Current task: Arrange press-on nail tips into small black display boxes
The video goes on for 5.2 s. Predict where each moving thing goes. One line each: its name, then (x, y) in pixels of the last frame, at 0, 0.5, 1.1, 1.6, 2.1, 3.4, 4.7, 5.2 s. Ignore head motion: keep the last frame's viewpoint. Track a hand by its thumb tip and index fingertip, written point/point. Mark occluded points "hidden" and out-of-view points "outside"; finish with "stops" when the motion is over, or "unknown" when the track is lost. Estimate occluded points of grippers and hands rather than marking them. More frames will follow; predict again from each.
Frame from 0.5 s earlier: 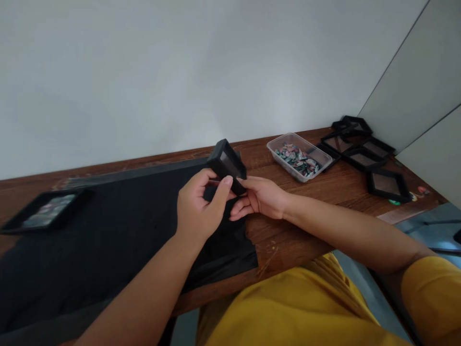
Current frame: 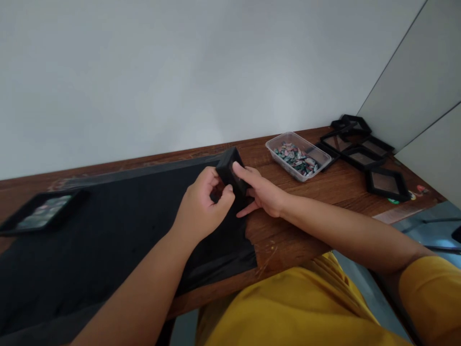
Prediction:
black hinged display box: (232, 172) (229, 174) (223, 176) (219, 177) (218, 183) (195, 174) (208, 185) (207, 176)
bunch of press-on nail tips: hidden hidden hidden hidden hidden hidden (287, 149) (276, 139)
left hand: (230, 185)/(226, 181) (230, 186)/(223, 180) (228, 182)/(217, 185) (211, 176)/(204, 181) (196, 163)/(185, 146) (202, 166)/(195, 167) (206, 173)/(189, 157) (225, 179)/(146, 133)
right hand: (223, 169)/(229, 172) (230, 198)/(240, 174) (223, 194)/(232, 170) (226, 187)/(228, 180) (234, 208)/(228, 179) (234, 167)/(234, 179) (288, 154)/(280, 142) (270, 144)/(273, 132)

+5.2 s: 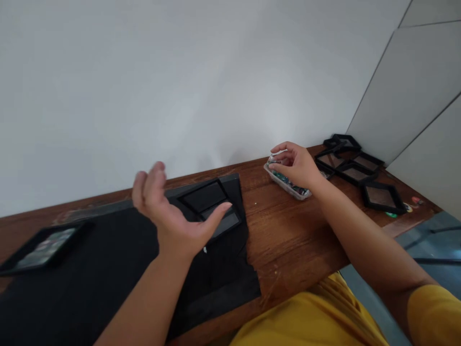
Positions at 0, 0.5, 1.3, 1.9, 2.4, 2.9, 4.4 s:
bunch of press-on nail tips: (272, 161) (241, 197) (234, 204) (235, 198) (238, 199) (241, 201) (249, 205)
green nail tip: hidden hidden hidden (216, 206) (215, 216) (214, 215) hidden
left hand: (226, 203)/(157, 171) (246, 212)/(233, 182) (238, 207)/(238, 196) (224, 202)/(225, 198) (223, 220)/(220, 215) (213, 219)/(214, 213) (212, 211)/(211, 216)
right hand: (267, 166)/(269, 154) (237, 209)/(241, 187) (230, 214)/(234, 193) (225, 215)/(234, 192) (232, 209)/(238, 193) (233, 209)/(236, 199) (249, 210)/(240, 206)

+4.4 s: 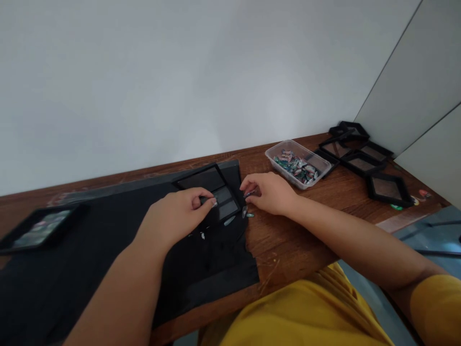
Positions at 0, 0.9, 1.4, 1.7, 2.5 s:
left hand: (211, 198)/(210, 202) (210, 202)/(209, 203) (199, 205)/(196, 212) (204, 208)/(202, 210) (207, 208)/(205, 201)

